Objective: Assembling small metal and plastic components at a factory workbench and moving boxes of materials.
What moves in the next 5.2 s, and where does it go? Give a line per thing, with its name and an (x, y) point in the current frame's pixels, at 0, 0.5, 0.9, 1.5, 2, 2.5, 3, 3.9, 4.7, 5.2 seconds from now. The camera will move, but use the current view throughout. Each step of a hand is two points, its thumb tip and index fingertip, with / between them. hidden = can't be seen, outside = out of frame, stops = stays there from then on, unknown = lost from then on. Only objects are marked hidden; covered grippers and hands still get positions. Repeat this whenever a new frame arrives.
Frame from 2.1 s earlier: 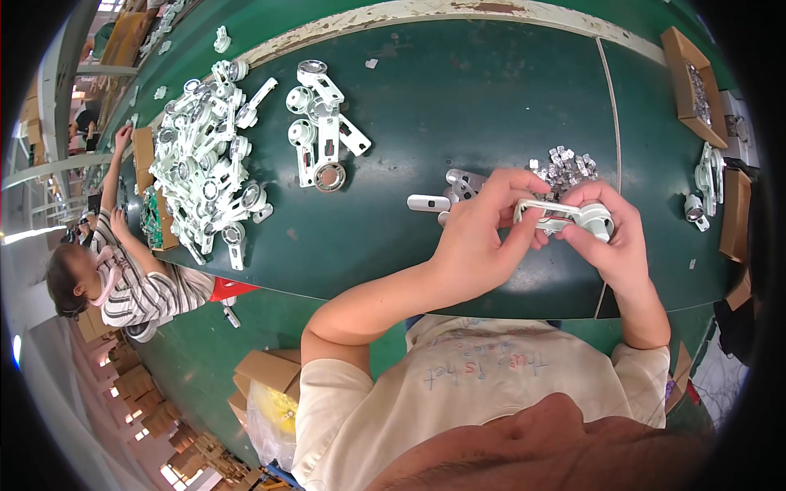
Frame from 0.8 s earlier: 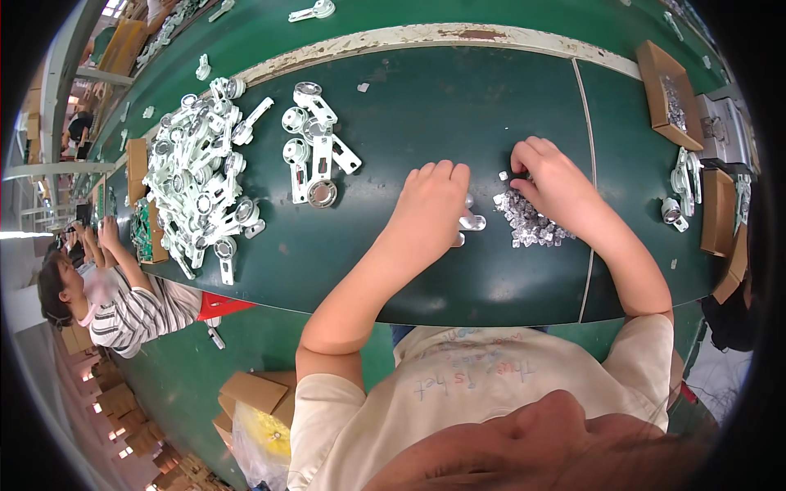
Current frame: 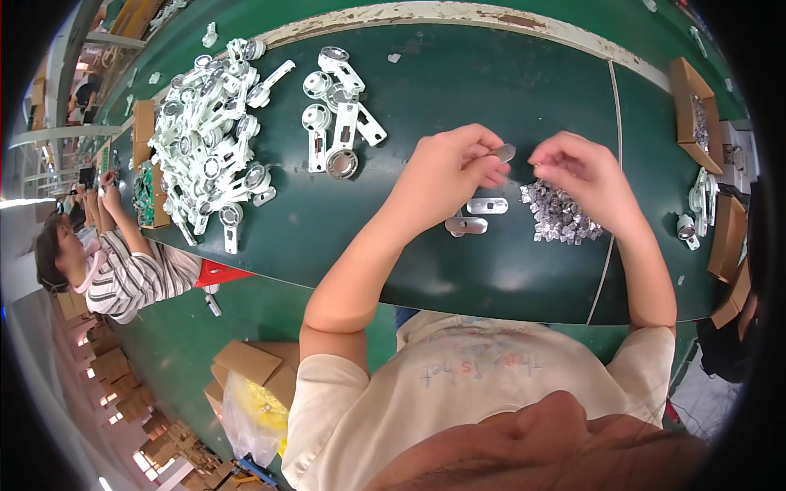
white plastic fan housing: hidden hidden hidden hidden hidden outside outside (617, 184) (576, 209) (575, 209)
silver oval cover plate: (496, 156) (518, 163) (542, 187) (551, 195) (546, 188) (520, 148) (527, 159) (548, 200) hidden hidden
small square silver button: hidden (576, 205) (576, 196) (561, 198) hidden hidden hidden (555, 201) hidden hidden
left hand: (493, 164)/(502, 149) (523, 171)/(538, 149) (536, 188)/(541, 167) (546, 206)/(556, 183) (541, 206)/(545, 173) (516, 164)/(517, 137) (523, 178)/(526, 147) (544, 220)/(550, 186) (544, 231)/(557, 193) (548, 230)/(559, 194)
right hand: (539, 172)/(535, 159) (582, 214)/(572, 185) (584, 208)/(586, 192) (575, 227)/(570, 201) (561, 223)/(571, 192) outside outside (632, 205)/(605, 175) (578, 233)/(577, 196) (580, 232)/(577, 198)

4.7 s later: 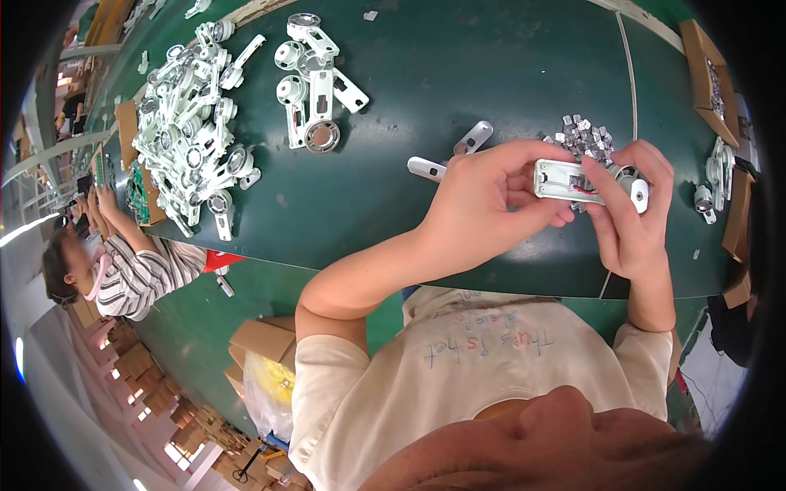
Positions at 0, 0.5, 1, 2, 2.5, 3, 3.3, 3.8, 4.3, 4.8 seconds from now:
white plastic fan housing: (589, 184) (589, 185) (578, 188) hidden hidden hidden hidden hidden hidden outside
silver oval cover plate: (473, 139) (473, 139) (473, 139) (488, 120) (491, 107) (503, 110) (522, 134) (554, 176) (539, 140) (514, 107)
small square silver button: hidden hidden hidden hidden hidden hidden (586, 145) (566, 143) (546, 142) hidden
left hand: (552, 204)/(566, 159) (556, 203)/(569, 162) (547, 180)/(549, 144) (467, 131)/(466, 122) (489, 105)/(492, 94) (500, 110)/(509, 101) (519, 130)/(526, 117) (552, 196)/(562, 158) (540, 163)/(538, 124) (507, 130)/(499, 101)
right hand: (591, 205)/(590, 165) (593, 204)/(590, 167) (581, 205)/(584, 178) (744, 284)/(707, 353) (534, 275)/(526, 270) (574, 120)/(575, 107) (590, 151)/(586, 137) (574, 171)/(580, 151) (573, 114)/(556, 86) unknown

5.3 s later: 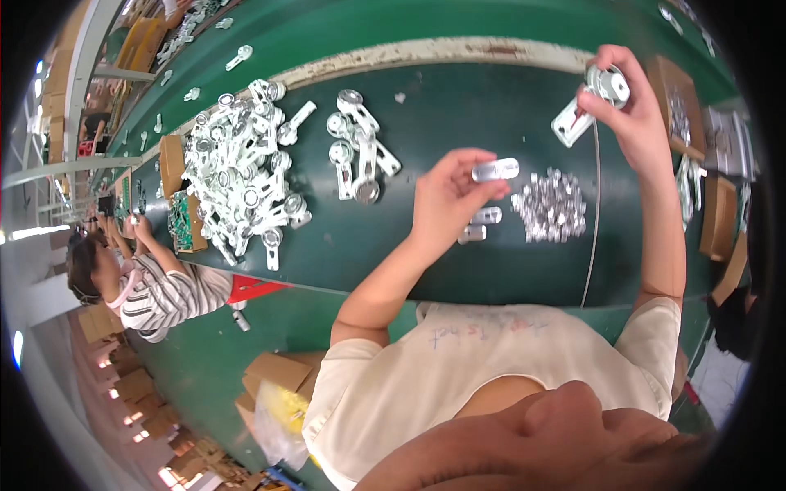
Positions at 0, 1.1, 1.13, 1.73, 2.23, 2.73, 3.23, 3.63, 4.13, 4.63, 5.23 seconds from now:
white plastic fan housing: (591, 104) (572, 225) (571, 225) (563, 221) (522, 97) hidden hidden hidden hidden outside hidden
white plastic fan housing: hidden hidden hidden hidden hidden hidden hidden hidden hidden outside (544, 84)
silver oval cover plate: (485, 216) (485, 216) (485, 216) (485, 216) (485, 216) (488, 215) (506, 190) (510, 202) (521, 202) (493, 168) (492, 167)
small square silver button: hidden hidden hidden hidden hidden hidden hidden (526, 198) hidden hidden (500, 167)
left hand: (498, 185)/(492, 159) (545, 227)/(548, 194) (545, 227)/(548, 194) (540, 213)/(544, 195) (490, 182)/(462, 143) (484, 220)/(481, 212) (500, 198)/(504, 184) (506, 205)/(511, 194) (527, 216)/(526, 185) (494, 181)/(493, 160) (495, 181)/(492, 156)
right hand: (581, 92)/(588, 61) (567, 230)/(582, 194) (567, 231)/(582, 195) (561, 224)/(572, 197) (530, 97)/(539, 85) (519, 108)/(523, 107) (542, 180)/(544, 171) (539, 205)/(537, 193) (538, 205)/(541, 187) outside (583, 82)/(539, 77)

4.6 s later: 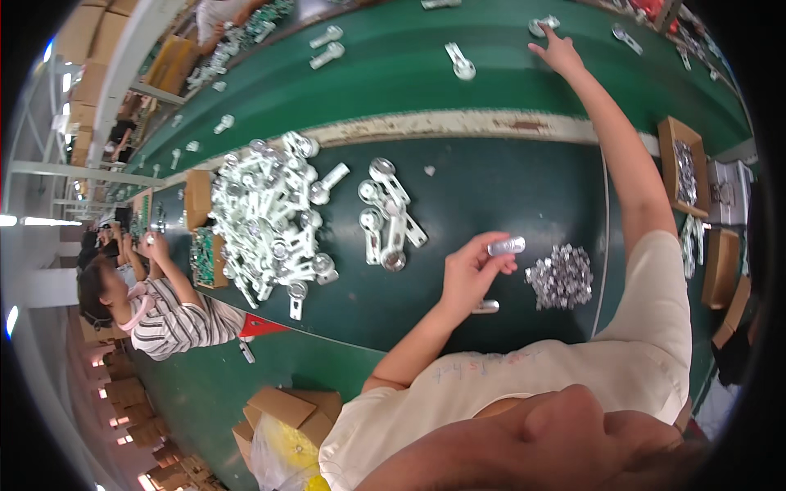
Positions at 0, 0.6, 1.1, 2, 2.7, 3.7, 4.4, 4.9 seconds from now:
white plastic fan housing: (543, 25) (558, 171) (555, 291) (552, 292) hidden hidden hidden (442, 64)
silver oval cover plate: (459, 285) (459, 285) (459, 285) (459, 285) hidden (510, 268) (532, 293) (512, 257)
left hand: (506, 256)/(506, 236) (508, 258)/(506, 234) (529, 299)/(533, 273) (535, 299)/(534, 273) (443, 264)/(436, 249) (502, 274)/(512, 257) (529, 296)/(534, 279) (508, 268)/(508, 248)
right hand: (527, 45)/(538, 25) (592, 169)/(553, 164) (557, 302)/(559, 280) (555, 301)/(557, 280) (489, 128)/(498, 127) (557, 244)/(555, 240) (549, 291)/(553, 280) (538, 171)/(537, 153)

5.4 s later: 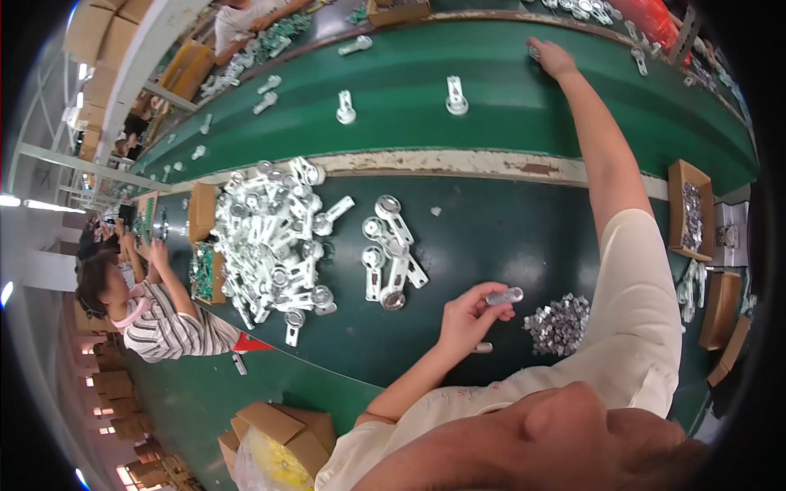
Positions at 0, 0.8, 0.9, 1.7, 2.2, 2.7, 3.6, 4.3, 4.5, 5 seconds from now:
white plastic fan housing: (536, 52) (600, 297) (586, 300) (554, 351) (553, 351) (550, 345) hidden hidden hidden hidden
silver oval cover plate: (504, 296) (513, 325) (516, 328) hidden hidden hidden hidden hidden hidden hidden
silver oval cover plate: (473, 332) (473, 332) (473, 332) (473, 332) (473, 332) (473, 332) (469, 302) (520, 324) (532, 330) (538, 346)
left hand: (504, 305)/(504, 286) (512, 330)/(510, 309) (515, 333)/(513, 312) (531, 359)/(543, 334) (534, 355)/(543, 333) (527, 340)/(531, 323) (463, 308)/(460, 303) (512, 324)/(514, 315) (523, 331)/(525, 321) (533, 348)/(536, 329)
right hand: (538, 62)/(528, 38) (626, 293)/(616, 255) (626, 301)/(609, 266) (553, 361)/(564, 339) (554, 361)/(563, 341) (547, 354)/(556, 337) (546, 300)/(548, 293) (558, 340)/(555, 328) (555, 339)/(556, 330) (548, 342)/(551, 323)

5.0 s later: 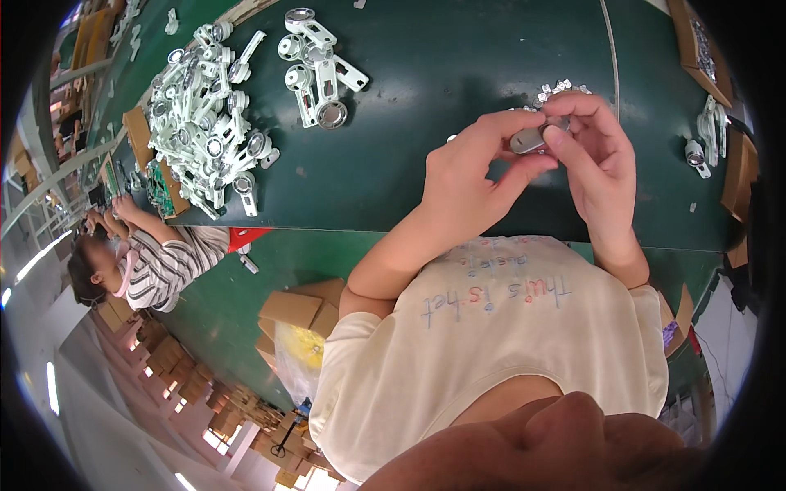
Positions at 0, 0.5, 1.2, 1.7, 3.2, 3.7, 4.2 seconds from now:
white plastic fan housing: (696, 157) (696, 157) (663, 148) (571, 169) (577, 168) (577, 169) (571, 165)
silver oval cover plate: (538, 136) (531, 138) (552, 164) hidden hidden hidden hidden
left hand: (532, 146)/(530, 113) (526, 156)/(527, 122) (542, 184)/(549, 142) (538, 177)/(542, 140) (549, 192)/(551, 151) (551, 196)/(554, 155) (535, 167)/(546, 142)
right hand: (553, 136)/(550, 105) (697, 178)/(712, 167) (651, 180)/(673, 127) (561, 197)/(585, 143) (565, 191)/(590, 146) (569, 192)/(590, 147) (565, 179)/(574, 152)

